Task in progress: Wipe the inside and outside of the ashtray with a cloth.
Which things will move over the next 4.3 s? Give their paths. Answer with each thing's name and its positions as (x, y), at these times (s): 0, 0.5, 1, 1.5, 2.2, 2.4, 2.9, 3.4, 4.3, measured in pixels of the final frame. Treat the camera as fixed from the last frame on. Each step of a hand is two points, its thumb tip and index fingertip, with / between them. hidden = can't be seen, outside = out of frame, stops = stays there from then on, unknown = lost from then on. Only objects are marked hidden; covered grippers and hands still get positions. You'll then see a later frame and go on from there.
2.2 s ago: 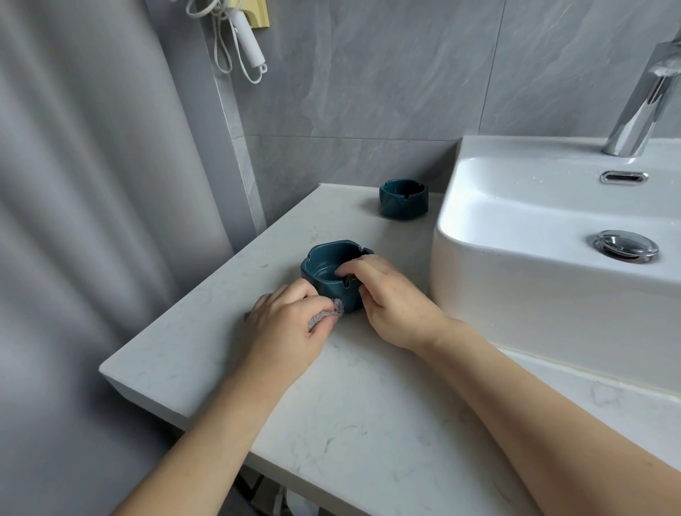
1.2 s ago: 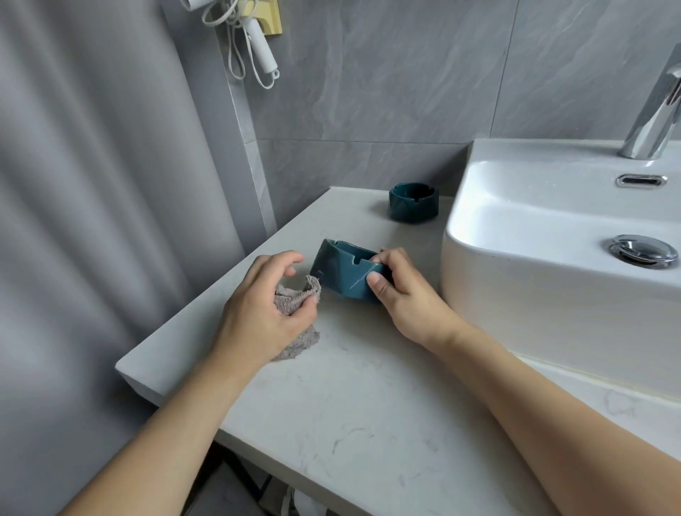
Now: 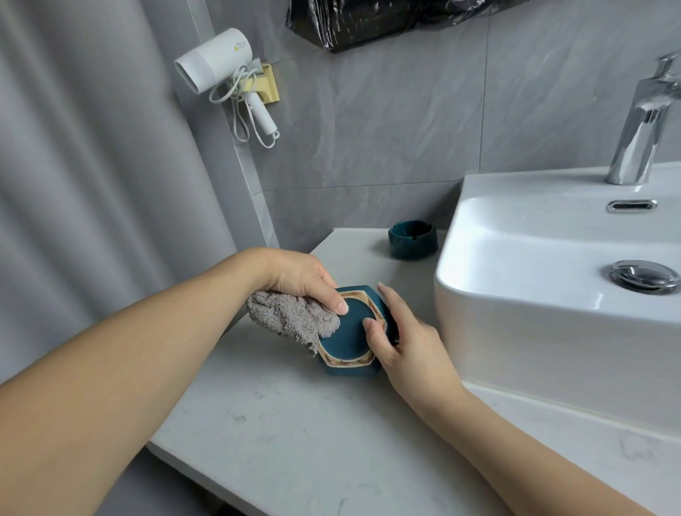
teal hexagonal ceramic ashtray: (353, 330) (362, 335) (361, 340) (360, 336) (361, 333) (360, 333) (363, 334) (384, 317) (376, 329)
gray fluffy cloth: (293, 317) (312, 314) (312, 329) (298, 309) (313, 341) (308, 355) (299, 375) (315, 389) (317, 359)
left hand: (343, 316)/(330, 318) (365, 315)/(347, 321) (365, 310)/(361, 310) (314, 251)/(316, 264) (327, 304)/(336, 313) (322, 308)/(322, 322) (331, 337)/(328, 344) (387, 356)/(373, 362) (361, 309)/(350, 322)
right hand: (368, 318)/(373, 286) (386, 311)/(384, 321) (388, 309)/(386, 324) (338, 376)/(386, 314) (344, 366)/(385, 319) (343, 366)/(385, 320) (343, 366)/(387, 319) (363, 353)/(392, 326) (343, 359)/(391, 323)

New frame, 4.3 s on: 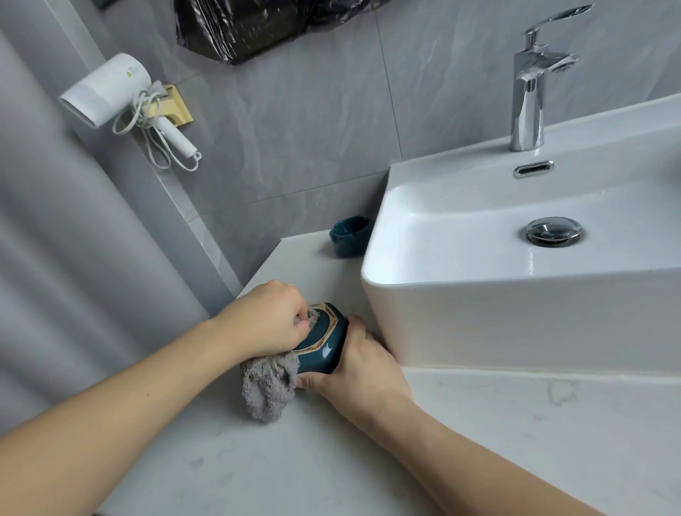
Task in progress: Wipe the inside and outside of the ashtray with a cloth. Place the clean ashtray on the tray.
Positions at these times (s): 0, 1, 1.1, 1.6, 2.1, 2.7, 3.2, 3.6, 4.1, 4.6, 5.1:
teal hexagonal ceramic ashtray: (320, 337) (315, 337) (316, 331) (301, 343) outside outside outside outside outside outside outside
gray fluffy cloth: (270, 380) (256, 388) stops
left hand: (304, 320)/(297, 335) (310, 322)/(304, 327) (313, 319)/(311, 316) (291, 338)/(280, 302) outside outside outside outside outside outside outside
right hand: (290, 375)/(336, 327) (296, 376)/(331, 316) (300, 377)/(332, 310) (313, 370)/(331, 309) outside outside outside outside outside outside outside

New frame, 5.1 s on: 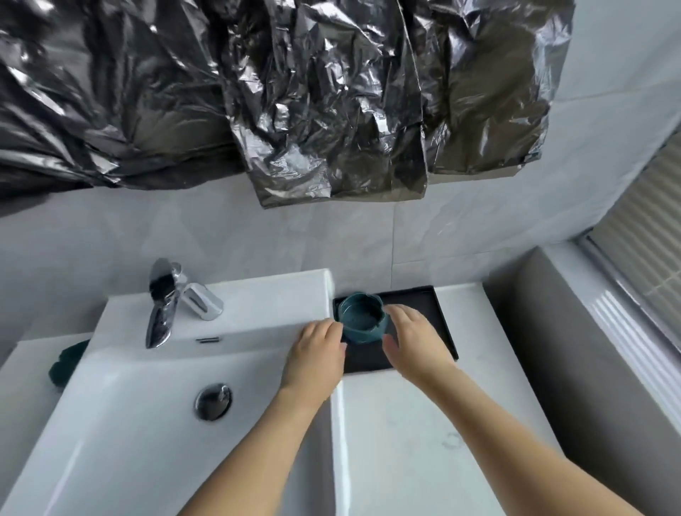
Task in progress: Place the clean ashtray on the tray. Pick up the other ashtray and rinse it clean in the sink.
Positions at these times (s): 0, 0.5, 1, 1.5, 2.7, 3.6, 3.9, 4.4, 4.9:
teal hexagonal ceramic ashtray: (68, 364) (68, 364) (68, 364) (74, 365) (171, 436) (204, 352) (202, 353) (177, 374) (201, 397)
left hand: (340, 356)/(338, 342) (186, 417)/(194, 408) outside (62, 355)/(44, 365) (140, 395)/(136, 405) (139, 296)/(150, 267) (170, 339)/(187, 333) (145, 351)/(152, 361) (172, 385)/(182, 397)
right hand: (388, 330)/(384, 302) (229, 427)/(241, 385) (30, 418)/(40, 392) (37, 390)/(62, 365) (181, 435)/(191, 437) (199, 368)/(212, 372) (207, 370)/(204, 369) (187, 390)/(184, 390) (212, 405)/(213, 410)

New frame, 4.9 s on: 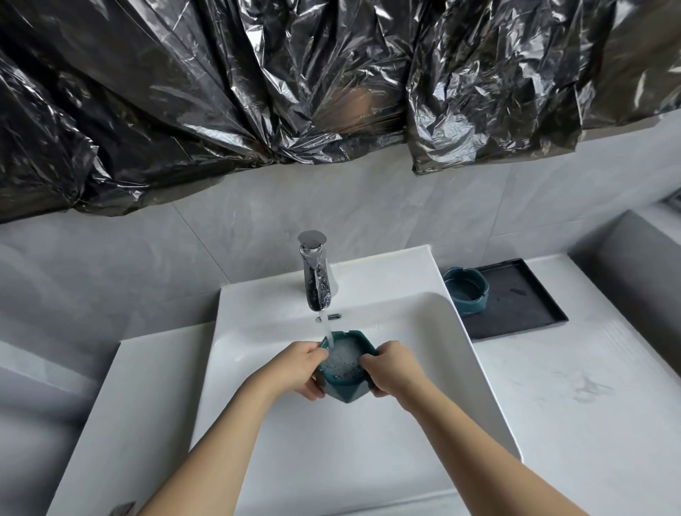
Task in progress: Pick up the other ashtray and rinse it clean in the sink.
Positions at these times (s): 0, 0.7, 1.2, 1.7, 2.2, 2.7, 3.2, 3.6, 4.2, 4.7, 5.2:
teal hexagonal ceramic ashtray: (346, 365) (343, 345) (342, 348) (336, 339) (334, 342) (332, 342) (331, 343) (334, 345) (330, 346) (334, 352) (341, 354)
chrome faucet lever: (312, 239) (312, 239) (312, 239) (312, 239) (312, 239) (312, 239) (312, 239) (312, 239) (312, 239) (315, 240) (318, 252)
left hand: (323, 353)/(328, 365) (322, 336)/(338, 341) (324, 332)/(327, 345) (329, 356)/(331, 335) (325, 358)/(327, 329) (325, 358)/(325, 323) (324, 357)/(322, 324) (327, 354)/(324, 324) (316, 347)/(321, 342) (302, 274)/(307, 234) (297, 316)/(301, 287)
right hand: (371, 365)/(375, 369) (354, 385)/(350, 326) (352, 370)/(359, 343) (344, 362)/(352, 339) (343, 358)/(347, 332) (343, 362)/(348, 336) (340, 358)/(345, 322) (341, 354)/(342, 330) (339, 344)/(336, 330) (346, 342)/(349, 351) (352, 343)/(358, 353)

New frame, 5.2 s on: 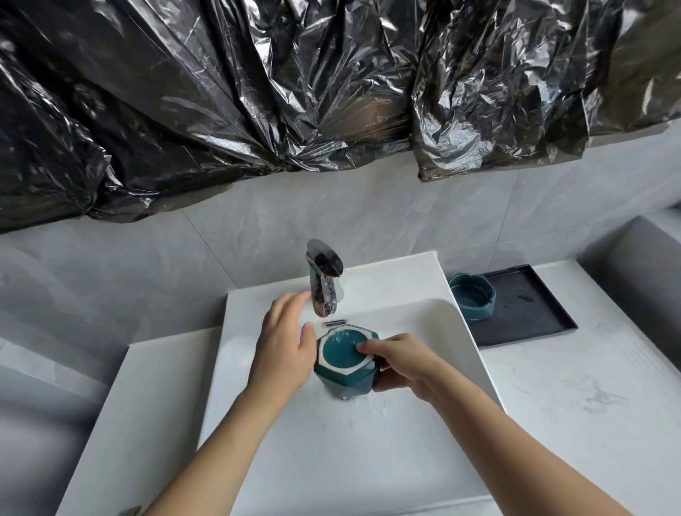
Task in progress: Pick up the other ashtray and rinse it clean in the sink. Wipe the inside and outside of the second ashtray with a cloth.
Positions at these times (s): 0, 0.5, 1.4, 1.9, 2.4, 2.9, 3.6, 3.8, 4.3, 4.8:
teal hexagonal ceramic ashtray: (347, 360) (345, 385) (266, 422) (276, 437) (265, 480) (271, 453) (243, 445) (240, 447) (262, 438) (331, 389)
gray fluffy cloth: (130, 511) (130, 511) (130, 511) hidden hidden hidden outside outside (171, 457) (326, 376)
left hand: (303, 322)/(307, 293) (319, 361)/(330, 375) (241, 446)/(248, 410) (247, 454)/(251, 431) (235, 502)/(237, 484) (227, 466)/(239, 456) outside outside (139, 462)/(145, 443) (317, 376)/(309, 364)
right hand: (358, 349)/(364, 359) (357, 370)/(358, 379) (295, 435)/(285, 402) (304, 443)/(287, 436) (304, 480)/(275, 483) (282, 433)/(286, 439) (254, 443)/(264, 442) (252, 446)/(262, 442) (275, 439)/(282, 432) (339, 373)/(342, 369)

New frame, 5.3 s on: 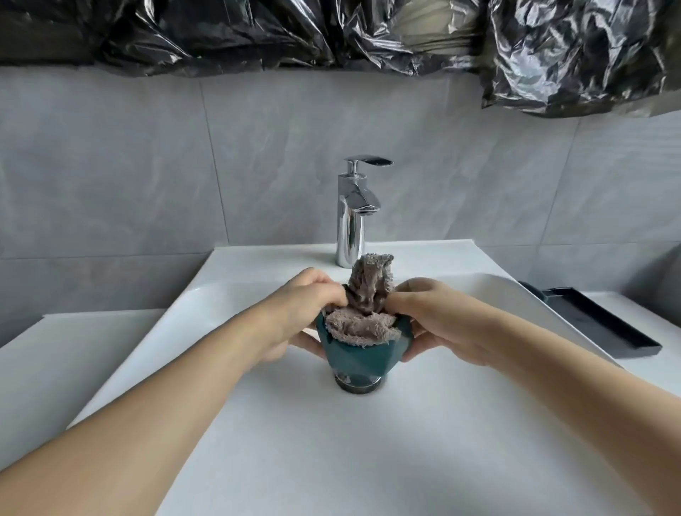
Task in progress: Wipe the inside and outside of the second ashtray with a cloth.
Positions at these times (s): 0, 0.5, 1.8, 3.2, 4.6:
teal hexagonal ceramic ashtray: (364, 338) (360, 347) (398, 330) (409, 332) (415, 323)
gray fluffy cloth: (364, 309) (366, 337) (407, 313) (401, 313) (422, 305)
left hand: (351, 298)/(346, 300) (346, 326)/(356, 319) (347, 335)/(387, 319) (376, 354)/(388, 328) (412, 353)/(419, 330)
right hand: (379, 310)/(379, 314) (373, 325)/(369, 329) (413, 300)/(395, 305) (412, 325)/(426, 307) (429, 321)/(432, 296)

